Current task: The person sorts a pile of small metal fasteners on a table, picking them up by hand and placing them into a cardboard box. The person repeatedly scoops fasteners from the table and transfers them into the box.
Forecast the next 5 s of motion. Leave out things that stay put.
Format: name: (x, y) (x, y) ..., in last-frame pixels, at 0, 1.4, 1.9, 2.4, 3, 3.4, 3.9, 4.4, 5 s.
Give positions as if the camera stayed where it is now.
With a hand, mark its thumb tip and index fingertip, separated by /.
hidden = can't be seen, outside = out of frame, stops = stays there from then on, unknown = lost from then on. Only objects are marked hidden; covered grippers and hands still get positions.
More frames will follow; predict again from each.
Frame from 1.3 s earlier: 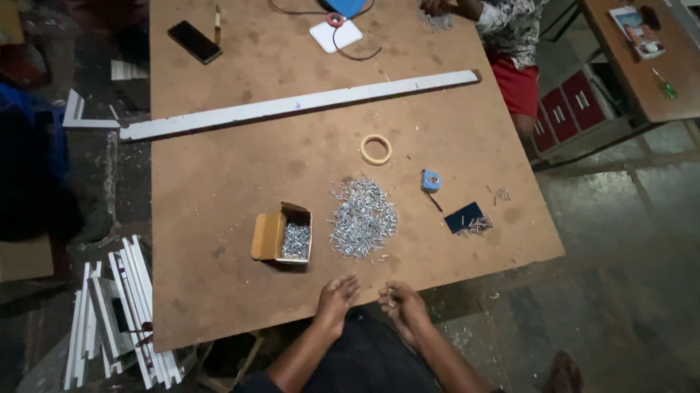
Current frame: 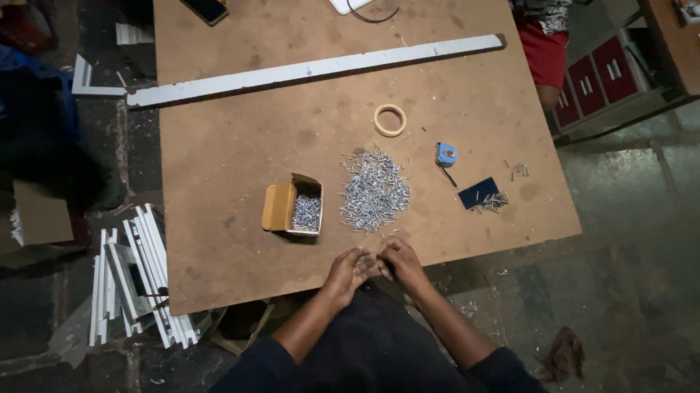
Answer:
handful of small metal fasteners: (361, 265) (359, 255) (361, 253) (370, 250) (387, 253) (396, 262) (392, 276) (398, 262) (396, 275)
left hand: (357, 248)/(368, 252) (357, 246)/(364, 242) (360, 240)/(372, 241) (368, 237)/(379, 237) (382, 242)/(393, 241) (383, 249)/(395, 246) (389, 268)/(389, 256) (389, 250)/(397, 246) (397, 265)/(396, 253)
right hand: (381, 252)/(381, 251) (393, 257)/(386, 252) (402, 229)/(389, 225) (389, 247)/(392, 247) (448, 245)/(453, 242) (435, 255)/(435, 253) (449, 254)/(439, 249) (447, 255)/(438, 248) (438, 257)/(430, 252)

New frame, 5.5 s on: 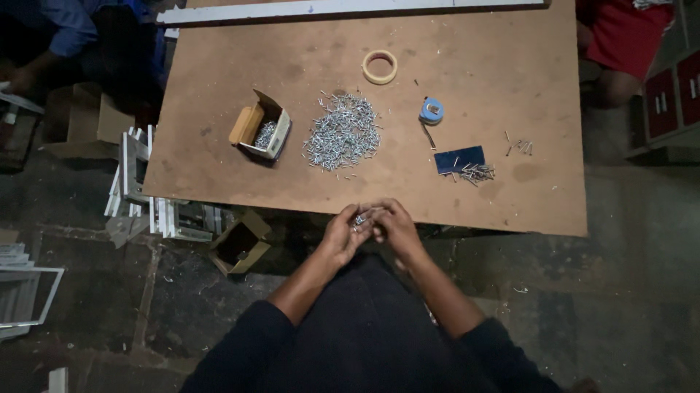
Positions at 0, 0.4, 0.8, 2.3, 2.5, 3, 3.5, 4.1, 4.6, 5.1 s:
handful of small metal fasteners: hidden hidden hidden hidden hidden (379, 153) (383, 142) (355, 149) (382, 192) (366, 207)
left hand: (353, 206)/(365, 208) (352, 214)/(364, 213) (348, 210)/(360, 207) (238, 149)/(242, 146) (226, 192)/(232, 188) (238, 203)/(244, 201) (270, 185)/(277, 184) (318, 155)/(332, 160) (338, 172)/(346, 168) (348, 189)/(358, 194)
right hand: (379, 213)/(375, 206) (405, 229)/(404, 222) (402, 204)/(399, 194) (371, 189)/(372, 185) (359, 169)/(367, 153) (369, 154)/(371, 151) (394, 132)/(388, 129) (353, 137)/(353, 133) (385, 178)/(383, 175) (372, 202)/(371, 197)

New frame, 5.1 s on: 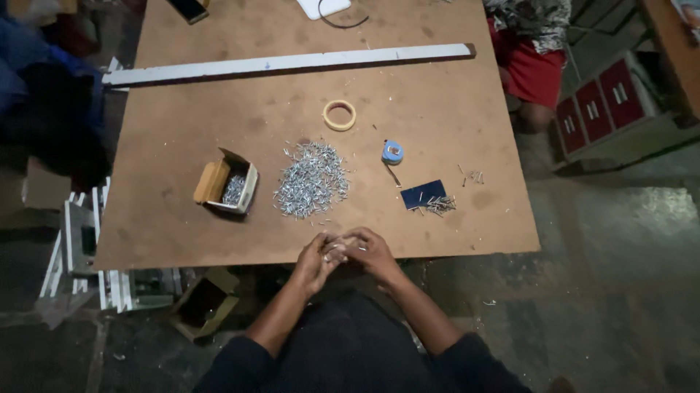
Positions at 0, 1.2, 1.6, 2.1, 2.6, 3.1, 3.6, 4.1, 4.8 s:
handful of small metal fasteners: (343, 250) (334, 269) (326, 267) (334, 276) (331, 267) (341, 264) (334, 265) (338, 273) (338, 267)
left hand: (322, 234)/(333, 238) (328, 251)/(339, 249) (324, 252)/(332, 249) (332, 257)/(342, 256) (328, 252)/(338, 250) (339, 248)/(349, 248) (332, 251)/(342, 248) (335, 256)/(347, 256) (336, 252)/(346, 250)
right hand: (350, 246)/(349, 240) (358, 254)/(352, 244) (379, 265)/(376, 256) (372, 263)/(361, 261) (374, 264)/(370, 256) (364, 255)/(357, 254) (374, 259)/(368, 254) (351, 264)/(351, 256) (369, 243)/(369, 245)

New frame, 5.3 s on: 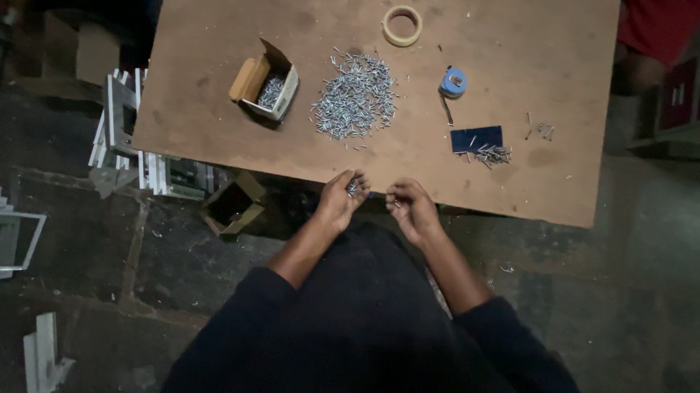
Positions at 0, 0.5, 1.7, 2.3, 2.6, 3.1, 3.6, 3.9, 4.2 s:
handful of small metal fasteners: (352, 188) (347, 179) (327, 138) (276, 94) (273, 83) hidden hidden hidden hidden
left hand: (349, 171)/(360, 174) (348, 161)/(358, 164) (326, 122)/(337, 128) (265, 81)/(271, 86) (264, 58)/(282, 63) (329, 118)/(332, 97) (343, 102)/(353, 96) stops
right hand: (400, 186)/(397, 182) (403, 168)/(399, 166) (334, 117)/(332, 91) (366, 181)/(370, 177) (368, 185)/(371, 181) (380, 202)/(383, 197) (386, 223)/(388, 219) (387, 217)/(387, 213) (394, 209)/(393, 206)

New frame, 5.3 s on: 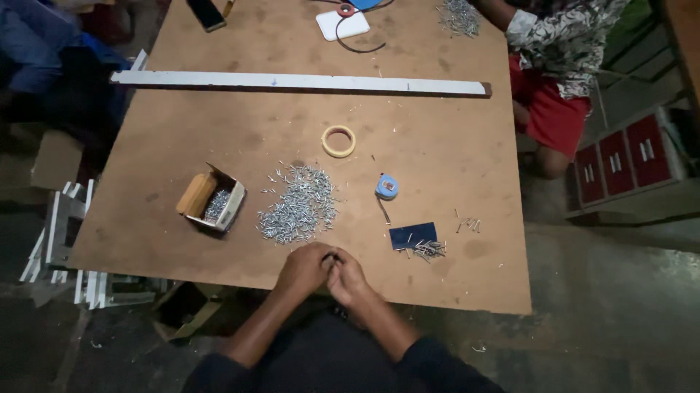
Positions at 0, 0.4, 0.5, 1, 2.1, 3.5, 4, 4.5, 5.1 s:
handful of small metal fasteners: (330, 259) (339, 260) (338, 260) (294, 270) (263, 249) (255, 248) (269, 251) (278, 258) (269, 260)
left hand: (331, 259)/(333, 250) (339, 263)/(341, 254) (339, 261)/(340, 252) (290, 257)/(299, 253) (261, 233)/(276, 236) (255, 226)/(273, 233) (270, 232)/(285, 240) (275, 241)/(289, 250) (271, 240)/(283, 247)
right hand: (332, 243)/(325, 244) (338, 240)/(328, 242) (340, 240)/(331, 241) (356, 263)/(350, 260) (325, 267)/(319, 266) (306, 267)/(301, 266) (275, 239)/(267, 236) (276, 246)/(271, 246) (289, 250)/(284, 248)

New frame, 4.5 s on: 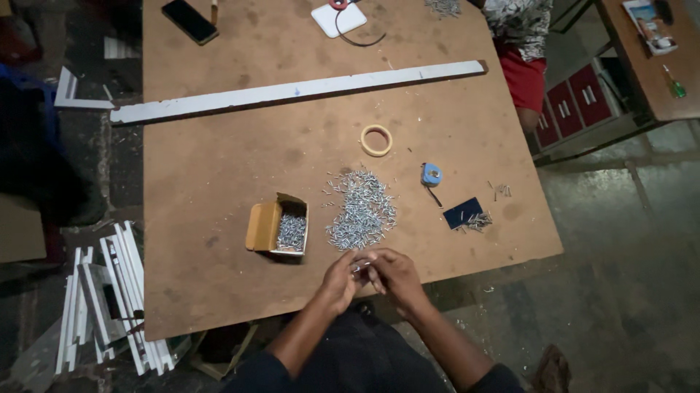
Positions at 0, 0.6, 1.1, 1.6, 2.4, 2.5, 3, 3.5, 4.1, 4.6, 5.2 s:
handful of small metal fasteners: (359, 266) (347, 270) (338, 262) (358, 261) (353, 258) (345, 259) (341, 251) (280, 230) hidden hidden hidden
handful of small metal fasteners: hidden hidden hidden hidden hidden hidden hidden hidden hidden (350, 215) (390, 195)
left hand: (351, 251)/(366, 256) (342, 251)/(355, 254) (331, 244)/(343, 246) (350, 243)/(365, 247) (347, 240)/(359, 242) (341, 242)/(353, 243) (326, 229)/(347, 232) (270, 211)/(278, 205) (276, 271)/(273, 262) (303, 357)/(293, 352) (333, 309)/(324, 304)
right hand: (374, 257)/(365, 257) (391, 257)/(383, 256) (390, 277)/(383, 271) (371, 263)/(371, 251) (371, 253)/(370, 247) (385, 261)/(381, 255) (369, 260)/(369, 240) (399, 295)/(397, 289) (380, 251)/(376, 233) (360, 229)/(348, 219) (393, 183)/(389, 182)

